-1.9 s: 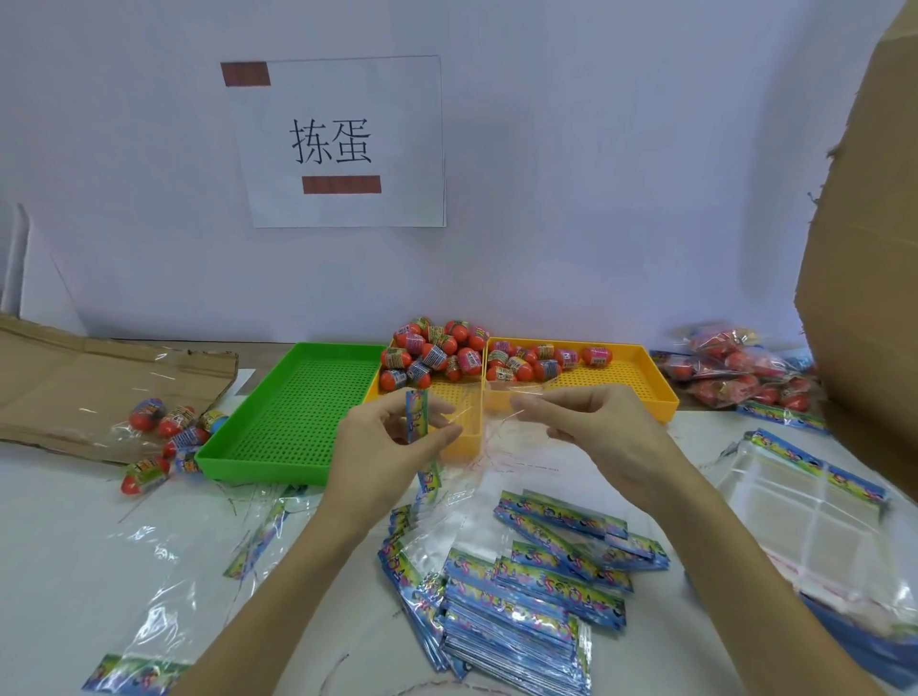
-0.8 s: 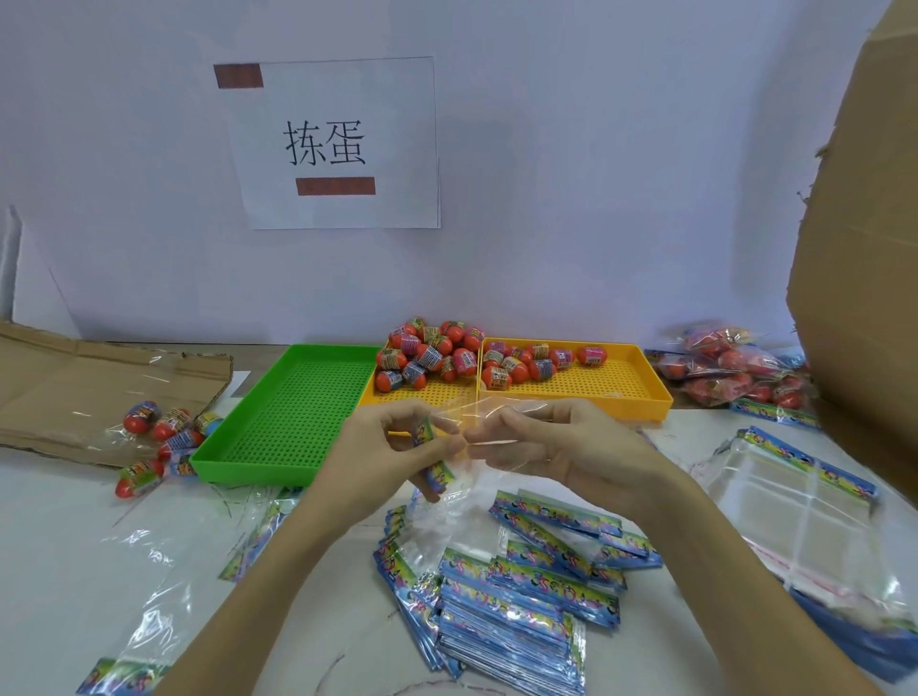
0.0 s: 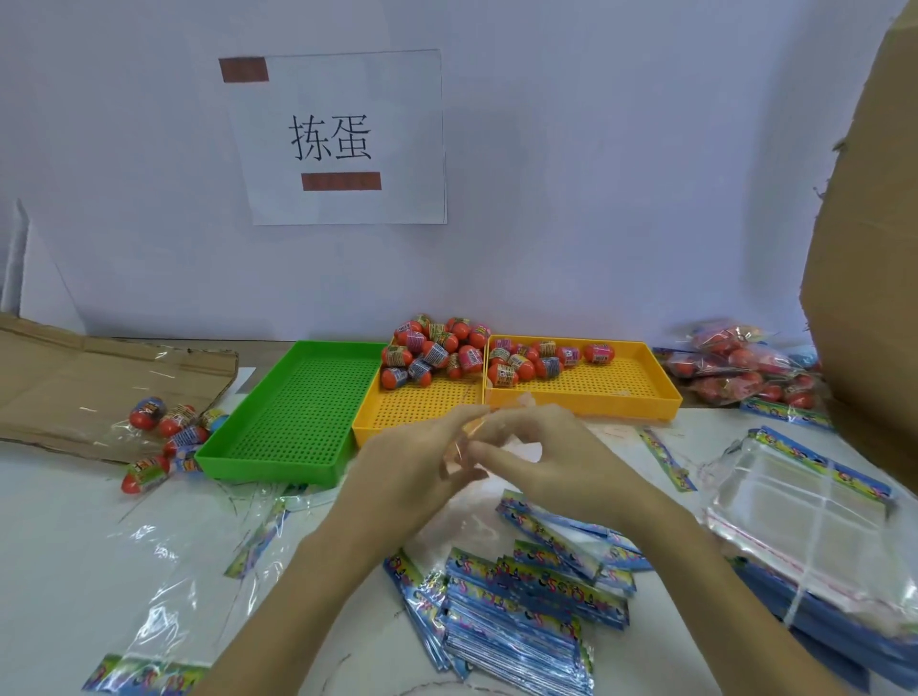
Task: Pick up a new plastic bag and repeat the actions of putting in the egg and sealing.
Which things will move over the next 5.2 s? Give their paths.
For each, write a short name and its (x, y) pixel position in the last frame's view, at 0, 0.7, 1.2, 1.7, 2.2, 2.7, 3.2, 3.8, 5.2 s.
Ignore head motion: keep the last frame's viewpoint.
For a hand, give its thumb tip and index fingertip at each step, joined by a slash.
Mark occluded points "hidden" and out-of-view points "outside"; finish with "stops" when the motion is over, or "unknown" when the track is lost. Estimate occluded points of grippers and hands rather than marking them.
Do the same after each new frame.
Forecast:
clear plastic bag with colorful header: (462, 481) (422, 487) (402, 452) (400, 462) (403, 466) (416, 446) (429, 454) (431, 460) (439, 469)
red toy egg with pink-purple wrapper: hidden hidden hidden (460, 417) (436, 410) (470, 371) (476, 350) (450, 378) (435, 464)
left hand: (495, 469)/(494, 406) (461, 461)/(455, 445) (409, 412)/(405, 407) (418, 424)/(412, 415) (417, 427)/(413, 413) (422, 416)/(424, 411) (448, 429)/(448, 408) (456, 417)/(456, 396) (452, 409)/(452, 408)
right hand: (470, 443)/(461, 459) (475, 381)/(463, 420) (435, 372)/(426, 329) (466, 391)/(455, 376) (425, 410)/(439, 410) (473, 388)/(472, 349) (467, 372)/(487, 336) (459, 389)/(451, 359) (445, 402)/(436, 405)

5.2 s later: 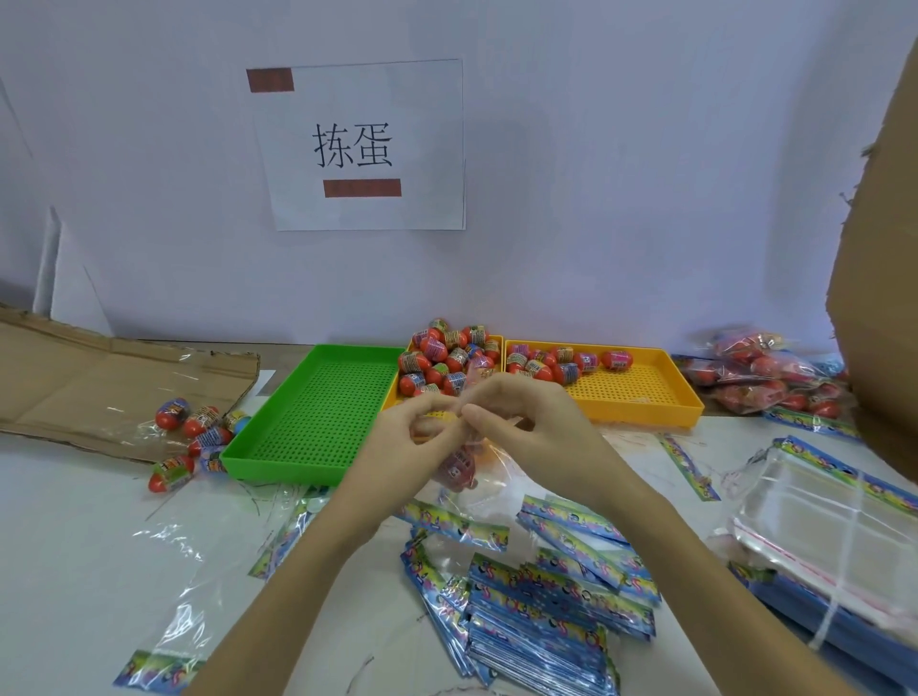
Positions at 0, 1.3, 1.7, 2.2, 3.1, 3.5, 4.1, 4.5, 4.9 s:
clear plastic bag with colorful header: (462, 474) (389, 413) (392, 408) (437, 430) (448, 462) (446, 461) (447, 450) (445, 460) (377, 419)
red toy egg with pink-purple wrapper: (458, 468) (366, 398) (367, 403) (418, 422) (438, 464) (429, 458) (435, 441) (432, 472) (367, 433)
red toy egg with blue wrapper: hidden hidden (450, 396) (491, 345) (470, 421) (461, 455) (473, 457) (462, 475) (394, 425)
left hand: (475, 414)/(473, 413) (405, 405)/(389, 367) (415, 395)/(395, 369) (461, 424)/(451, 385) (462, 400)/(474, 391) (455, 396)/(473, 396) (485, 452)/(473, 393) (479, 439)/(466, 399) (386, 380)/(357, 368)
right hand: (468, 406)/(459, 410) (438, 425)/(422, 423) (452, 407)/(438, 391) (508, 349)/(500, 335) (470, 400)/(454, 392) (460, 428)/(455, 402) (479, 407)/(464, 402) (473, 398)/(454, 397) (474, 413)/(446, 412)

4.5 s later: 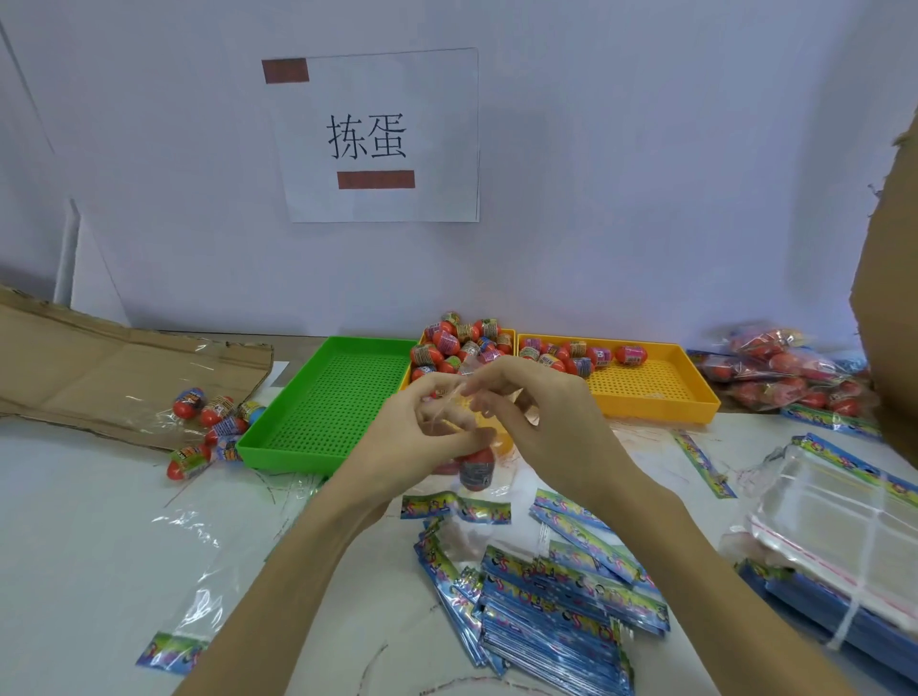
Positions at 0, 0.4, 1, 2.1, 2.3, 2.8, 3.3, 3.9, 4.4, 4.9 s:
clear plastic bag with colorful header: (459, 452) (391, 410) (394, 415) (456, 445) (457, 452) (463, 439) (429, 428) (484, 388) (487, 407) (503, 420)
red toy egg with pink-purple wrapper: (446, 464) (381, 424) (382, 434) (444, 460) (449, 465) (432, 464) (416, 463) (473, 401) (471, 417) (478, 430)
red toy egg with blue wrapper: (476, 468) (407, 417) (412, 423) (474, 453) (479, 458) (481, 458) (455, 438) (510, 395) (506, 423) (517, 436)
red toy egg with blue and orange wrapper: hidden hidden hidden (473, 374) (477, 381) (455, 428) (413, 426) (483, 362) (495, 372) (507, 383)
left hand: (493, 432)/(480, 392) (400, 372)/(371, 360) (412, 375)/(397, 363) (492, 405)/(472, 378) (492, 418)/(480, 384) (490, 423)/(492, 386) (427, 371)/(424, 371) (453, 389)/(466, 379) (470, 438)/(480, 404) (497, 442)/(476, 424)
right hand: (487, 391)/(469, 389) (488, 406)/(460, 405) (422, 414)/(426, 409) (487, 382)/(473, 353) (487, 392)/(472, 364) (471, 406)/(465, 410) (433, 457)/(444, 402) (487, 397)/(487, 397) (492, 380)/(486, 374) (504, 376)/(491, 397)

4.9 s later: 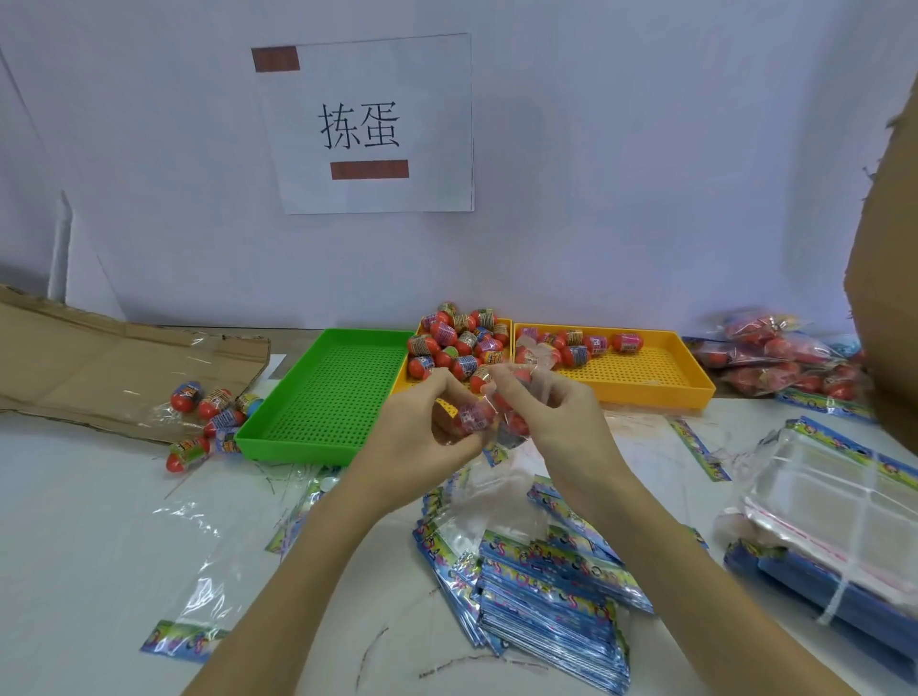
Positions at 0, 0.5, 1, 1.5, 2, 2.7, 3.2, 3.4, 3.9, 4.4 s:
clear plastic bag with colorful header: (499, 408) (498, 403) (484, 404) (489, 423) (486, 415) (482, 417) (484, 441) (475, 400) (472, 392) (474, 383)
red toy egg with pink-purple wrapper: (475, 418) (475, 397) (467, 387) (473, 420) (457, 416) (454, 413) (466, 451) (452, 418) (459, 417) (456, 411)
red toy egg with blue wrapper: (514, 423) (508, 425) (492, 423) (500, 447) (501, 430) (507, 430) (504, 451) (489, 406) (491, 420) (485, 420)
red toy egg with blue and orange wrapper: (503, 370) (515, 380) (510, 377) (510, 389) (499, 387) (492, 394) (495, 407) (472, 374) (471, 373) (481, 370)
left hand: (494, 430)/(473, 412) (490, 410)/(478, 380) (489, 404)/(467, 383) (490, 425)/(491, 388) (493, 443)/(485, 389) (491, 433)/(470, 398) (495, 420)/(490, 408) (468, 384)/(466, 376) (468, 374)/(470, 370) (457, 367)/(454, 378)
right hand: (500, 363)/(487, 385) (508, 357)/(505, 353) (522, 354)/(503, 362) (527, 369)/(511, 378) (511, 360)/(494, 378) (505, 376)/(494, 378) (498, 375)/(493, 380) (503, 357)/(483, 376) (490, 391)/(488, 398) (472, 396)/(470, 401)

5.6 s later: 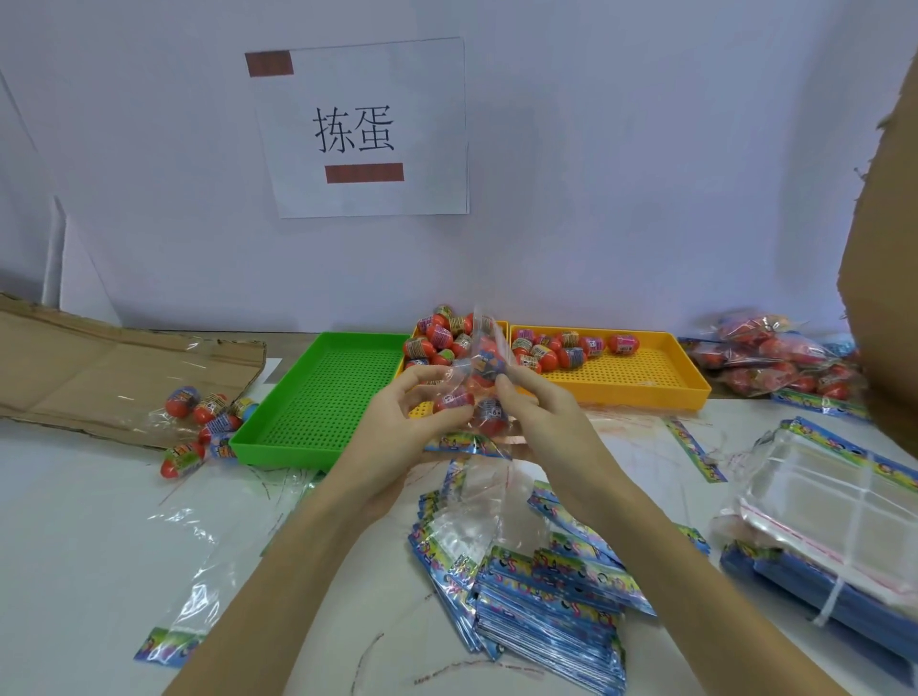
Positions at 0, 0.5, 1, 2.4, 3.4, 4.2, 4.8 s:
clear plastic bag with colorful header: (476, 387) (472, 396) (418, 405) (448, 422) (447, 403) (445, 397) (465, 378)
red toy egg with pink-purple wrapper: (455, 403) (444, 413) (403, 435) (432, 439) (428, 432) (426, 425) (450, 402)
red toy egg with blue wrapper: (491, 418) (486, 429) (436, 426) (459, 447) (465, 433) (475, 422) (498, 403)
red toy egg with blue and orange wrapper: (486, 360) (473, 374) (412, 401) (455, 412) (454, 403) (462, 388) (478, 374)
red toy egg with orange wrapper: hidden hidden (475, 385) (474, 360) (428, 378) (436, 374) (453, 357)
left hand: (473, 410)/(459, 374) (487, 397)/(474, 365) (411, 361)/(411, 356) (438, 360)/(465, 353) (405, 353)/(436, 340) (429, 356)/(427, 350) (443, 390)/(455, 354)
right hand: (497, 369)/(482, 358) (480, 387)/(477, 366) (495, 378)/(471, 373) (479, 366)/(473, 340) (446, 383)/(493, 320) (430, 412)/(427, 413) (456, 386)/(448, 380)

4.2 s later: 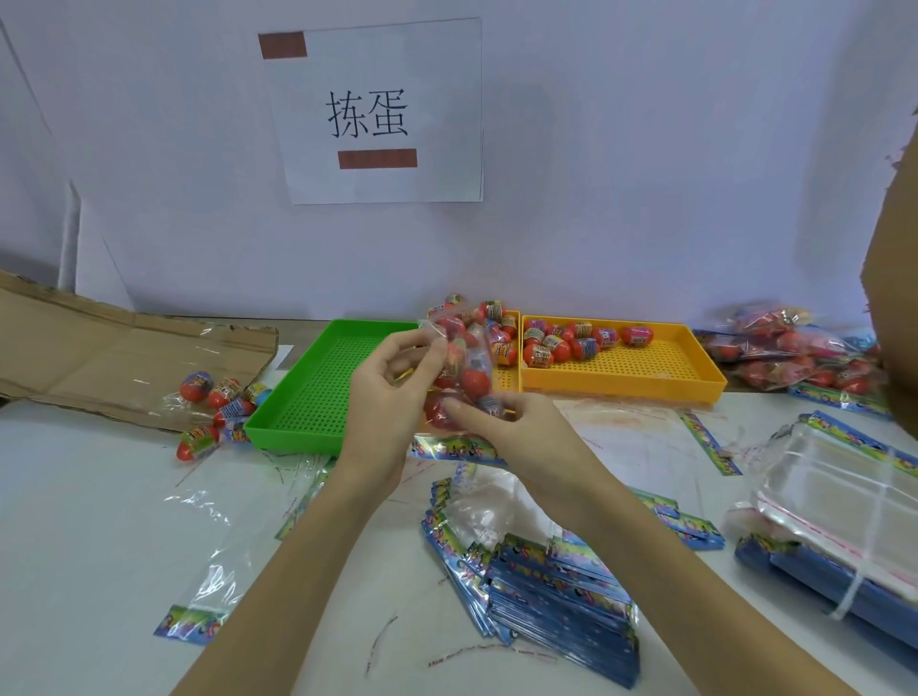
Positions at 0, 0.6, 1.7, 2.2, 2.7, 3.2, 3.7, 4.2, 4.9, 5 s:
clear plastic bag with colorful header: (459, 385) (480, 366) (505, 372) (494, 385) (483, 393) (467, 408) (469, 407) (467, 411) (468, 422) (464, 424)
red toy egg with pink-purple wrapper: (440, 412) (465, 389) (494, 393) (487, 409) (473, 420) (453, 431) (456, 436) (454, 441) (454, 452) (447, 451)
red toy egg with blue wrapper: (489, 410) (513, 392) (521, 406) (510, 413) (499, 419) (487, 426) (489, 433) (487, 438) (480, 449) (477, 451)
red toy egg with blue and orange wrapper: (476, 376) (493, 362) (529, 356) (516, 365) (506, 374) (485, 388) (488, 398) (482, 401) (487, 409) (486, 413)
red toy egg with orange wrapper: (450, 362) (469, 345) (498, 350) (483, 362) (483, 360) (463, 371) (456, 395) (453, 401) (461, 406) (461, 414)
left hand: (444, 343)/(442, 338) (457, 377)/(470, 341) (480, 390)/(481, 378) (483, 394)/(473, 390) (482, 379)/(464, 369) (468, 374)/(467, 360) (455, 357)/(470, 361) (453, 361)/(459, 367) stops
right hand: (444, 399)/(441, 401) (471, 374)/(463, 368) (504, 364)/(497, 367) (493, 373)/(493, 376) (490, 392)/(493, 371) (487, 371)/(479, 368) (507, 354)/(482, 364) (500, 382)/(492, 374) (533, 346)/(548, 330) (515, 353)/(522, 343)

